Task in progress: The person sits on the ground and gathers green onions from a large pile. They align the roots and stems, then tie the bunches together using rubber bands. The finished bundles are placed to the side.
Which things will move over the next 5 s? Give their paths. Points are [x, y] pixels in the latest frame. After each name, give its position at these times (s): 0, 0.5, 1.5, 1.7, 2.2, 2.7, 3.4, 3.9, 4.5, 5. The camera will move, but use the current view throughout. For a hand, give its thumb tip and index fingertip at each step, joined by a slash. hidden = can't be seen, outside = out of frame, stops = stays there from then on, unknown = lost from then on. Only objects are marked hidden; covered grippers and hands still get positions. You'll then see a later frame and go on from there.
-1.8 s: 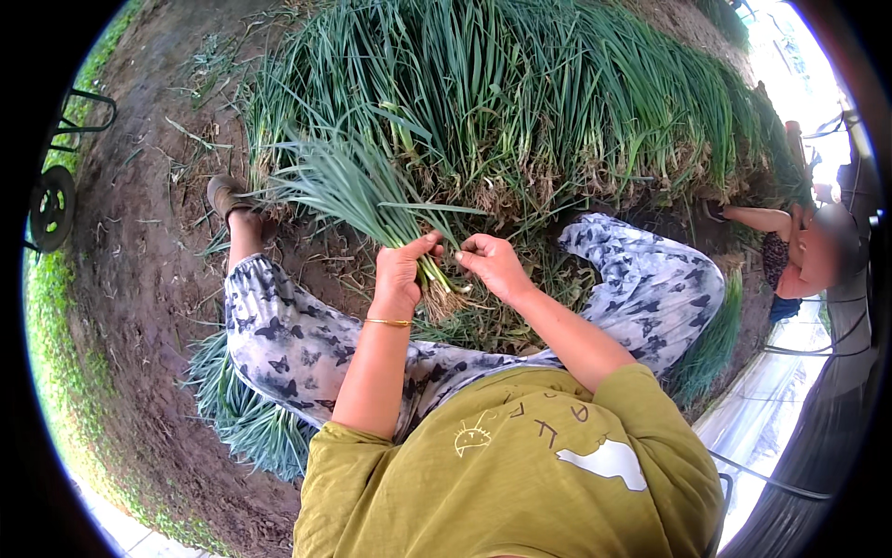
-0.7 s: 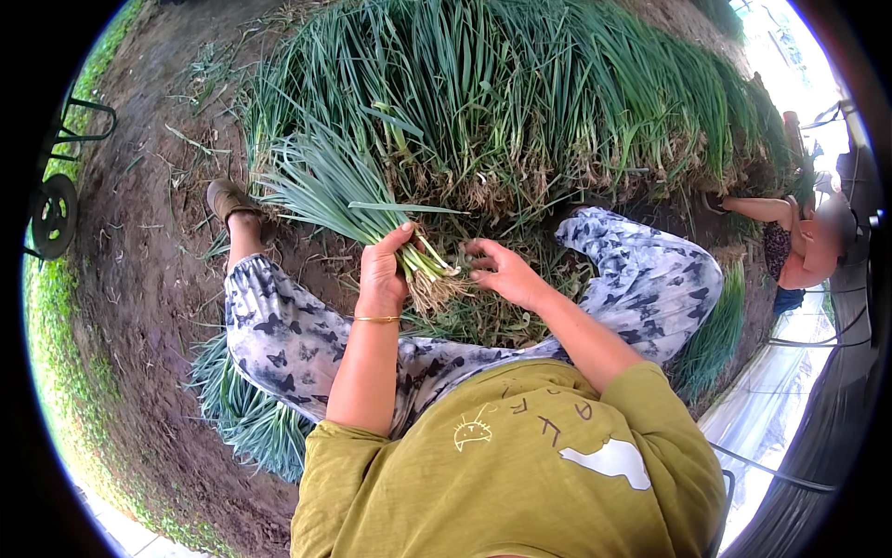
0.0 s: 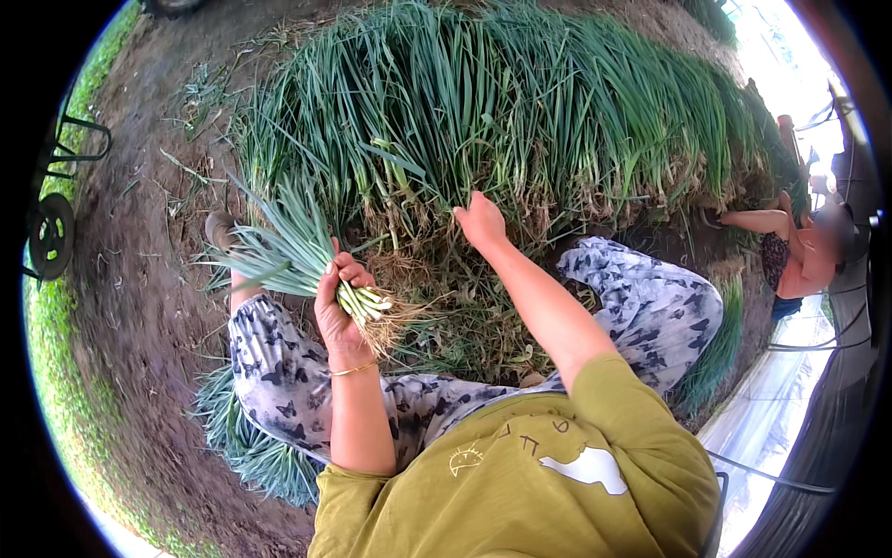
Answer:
bunch of green onions: [309, 265] [340, 256] [338, 253] [341, 251] [370, 241] [347, 247] [364, 247] [266, 279] [382, 254] [346, 252]
green onion: [461, 156] [465, 169] [470, 155] [485, 162] [442, 213] [396, 262] hidden hidden hidden hidden
left hand: [330, 266]/[338, 239] [369, 255]/[374, 247] [368, 253]/[372, 253] [372, 251]/[376, 254] [426, 262]/[428, 254] [415, 262]/[406, 259] [419, 264]/[409, 258] [252, 270]/[278, 243] [434, 269]/[435, 261] [392, 265]/[386, 257]
right hand: [457, 214]/[473, 203] [477, 224]/[472, 221] [477, 194]/[475, 194] [497, 200]/[491, 203] [475, 258]/[473, 265] [458, 292]/[461, 298] [448, 288]/[450, 286] [490, 264]/[494, 253] [469, 280]/[466, 284] [469, 319]/[473, 322]

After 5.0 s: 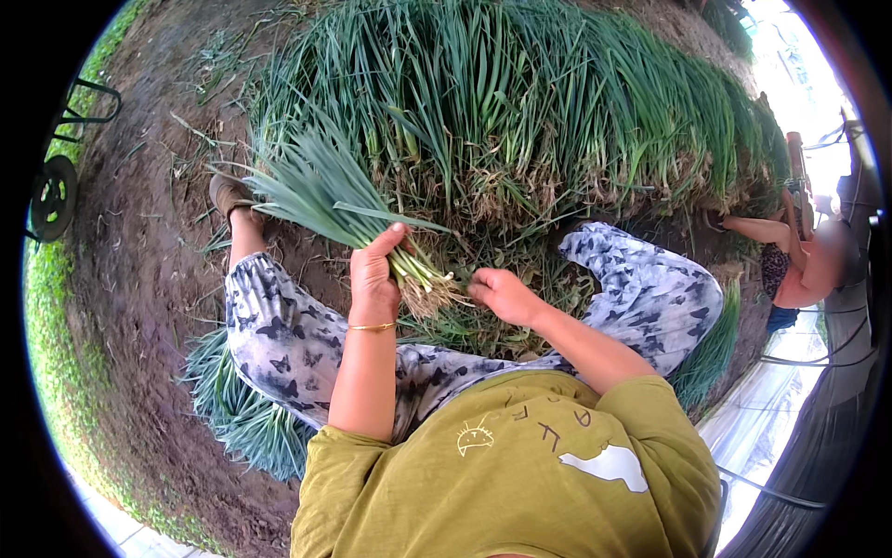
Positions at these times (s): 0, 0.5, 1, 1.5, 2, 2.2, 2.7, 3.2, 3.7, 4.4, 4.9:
bunch of green onions: [351, 212] [333, 219] [382, 209] [386, 210] [322, 221] [323, 219] [339, 209] [360, 212] [334, 211] [330, 201] [320, 221]
green onion: hidden [441, 145] [454, 210] [426, 230] [354, 221] hidden hidden hidden hidden hidden hidden
green onion: hidden hidden hidden hidden hidden [485, 123] [479, 112] [524, 131] [395, 221] [375, 215] [386, 214]
left hand: [396, 228]/[390, 220] [368, 221]/[366, 204] [433, 229]/[434, 228] [420, 235]/[422, 228] [330, 216]/[346, 196] [331, 216]/[354, 200] [347, 213]/[367, 200] [391, 217]/[400, 208] [377, 210]/[373, 212] [369, 211]/[366, 214] [354, 214]/[357, 211]
right hand: [469, 289]/[473, 293] [443, 197]/[451, 200] [458, 263]/[467, 263] [459, 232]/[435, 247] [495, 296]/[497, 293] [478, 194]/[485, 182] [474, 148]/[473, 150] [522, 171]/[515, 170] [480, 254]/[483, 261] [417, 224]/[417, 220] [542, 200]/[533, 200]

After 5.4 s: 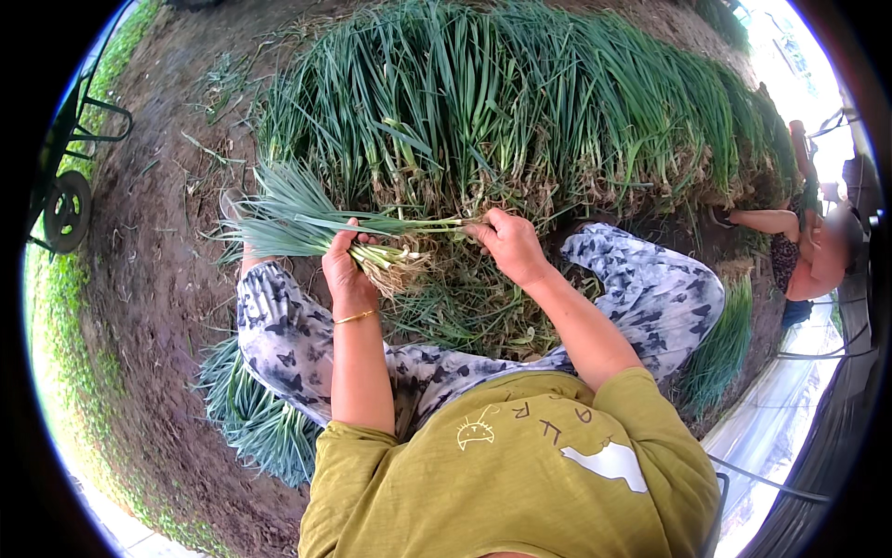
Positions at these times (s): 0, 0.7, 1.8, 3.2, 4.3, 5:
bunch of green onions: [321, 227] [326, 221] [380, 208] [319, 230] [389, 210] [351, 220]
left hand: [352, 224]/[355, 219] [350, 218]/[352, 219] [431, 243]/[430, 228] [328, 238]/[341, 205] [435, 241]/[432, 236] [387, 227]/[393, 224]
right hand: [470, 228]/[484, 231] [469, 237]/[458, 212] [466, 248]/[463, 271] [509, 195]/[514, 184] [454, 272]/[460, 278] [463, 201]/[468, 191]

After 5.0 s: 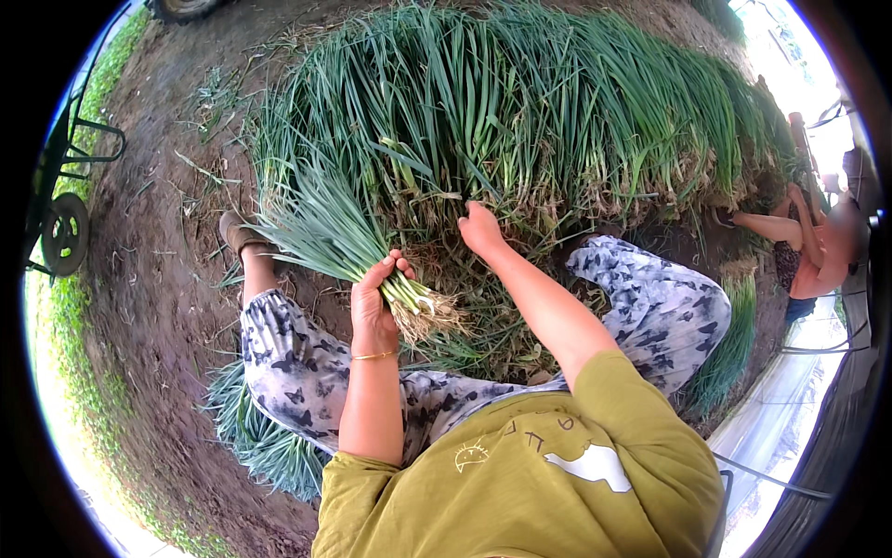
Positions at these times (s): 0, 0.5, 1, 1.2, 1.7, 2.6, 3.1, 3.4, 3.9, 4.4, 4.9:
bunch of green onions: [351, 251] [368, 245] [385, 246] [391, 243] [367, 242] [366, 238] [323, 265] [335, 260] [395, 239] [341, 258] [340, 258]
green onion: [460, 151] [469, 189] [484, 208] [452, 223] [405, 260] [408, 266] hidden hidden hidden hidden hidden
green onion: hidden hidden hidden hidden hidden hidden hidden [460, 177] [452, 238] [383, 262] [393, 267]
left hand: [388, 257]/[395, 253] [415, 256]/[421, 258] [430, 264]/[437, 261] [445, 270]/[444, 263] [415, 259]/[415, 257] [413, 264]/[411, 262] [355, 260]/[359, 260] [364, 261]/[369, 260] [444, 267]/[437, 262] [375, 256]/[380, 258] [387, 258]/[389, 258]
right hand: [465, 220]/[470, 208] [482, 249]/[484, 253] [502, 241]/[499, 246] [476, 267]/[477, 273] [528, 266]/[519, 262] [497, 295]/[497, 290] [468, 295]/[469, 292] [463, 229]/[468, 223] [462, 291]/[458, 290] [533, 264]/[527, 279] [476, 293]/[482, 294]

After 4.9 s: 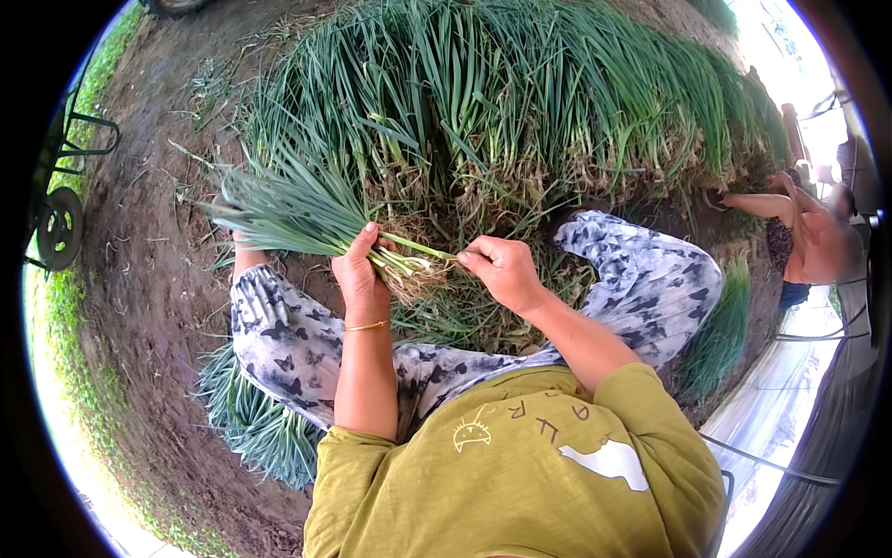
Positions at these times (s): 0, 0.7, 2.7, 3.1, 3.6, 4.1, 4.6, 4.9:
bunch of green onions: [328, 226] [342, 224] [262, 236] [267, 249] [283, 236] [316, 223] [318, 215] [324, 213]
green onion: hidden hidden [456, 157] [443, 141] [486, 134] [472, 150] [474, 127] [511, 118]
left hand: [374, 225]/[375, 226] [380, 225]/[383, 226] [262, 253]/[274, 221] [265, 246]/[269, 238] [304, 234]/[309, 229] [344, 222]/[347, 224] [347, 221]/[355, 225] [361, 221]/[362, 223]
right hand: [461, 258]/[468, 260] [438, 280]/[422, 256] [469, 222]/[468, 208] [424, 190]/[437, 179] [509, 158]/[510, 162] [493, 190]/[504, 185] [495, 168]/[498, 169] [543, 157]/[536, 164]

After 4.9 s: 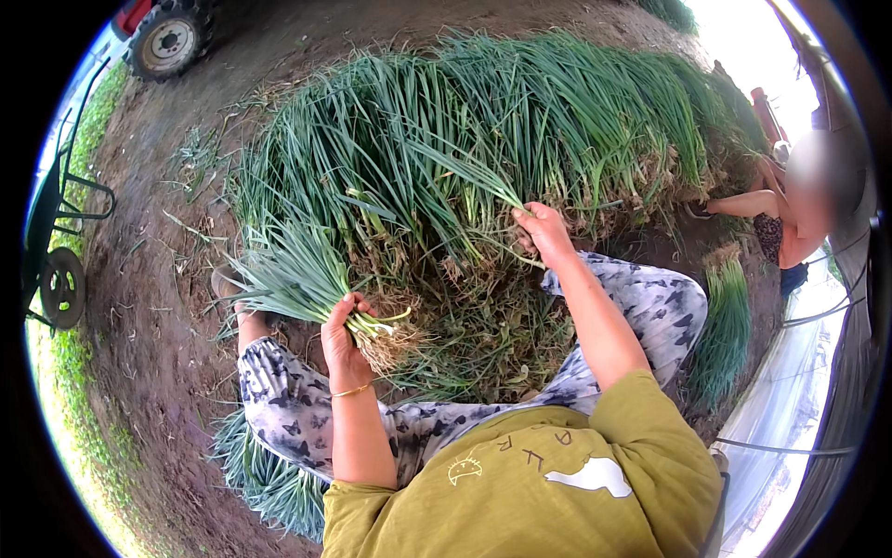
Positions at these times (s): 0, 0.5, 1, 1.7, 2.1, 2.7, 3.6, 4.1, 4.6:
bunch of green onions: [315, 290] [382, 279] [369, 271] [334, 286] [353, 277] [341, 286] [317, 301] [385, 297] [311, 304]
green onion: [481, 177] [416, 279] [406, 294] hidden hidden hidden hidden hidden hidden
green onion: hidden hidden hidden [444, 231] [444, 231] [444, 231] [444, 218] [436, 279] hidden
left hand: [350, 295]/[352, 297] [424, 307]/[430, 300] [412, 310]/[410, 297] [380, 299]/[379, 294] [406, 306]/[400, 298] [375, 300]/[379, 297] [351, 298]/[355, 300] [433, 319]/[430, 306] [344, 307]/[353, 299]
right hand: [517, 210]/[512, 217] [451, 325]/[445, 328] [445, 328]/[451, 347] [519, 339]/[522, 330] [405, 298]/[410, 295] [504, 308]/[505, 316] [470, 252]/[476, 250] [454, 348]/[468, 349] [456, 262]/[461, 259]

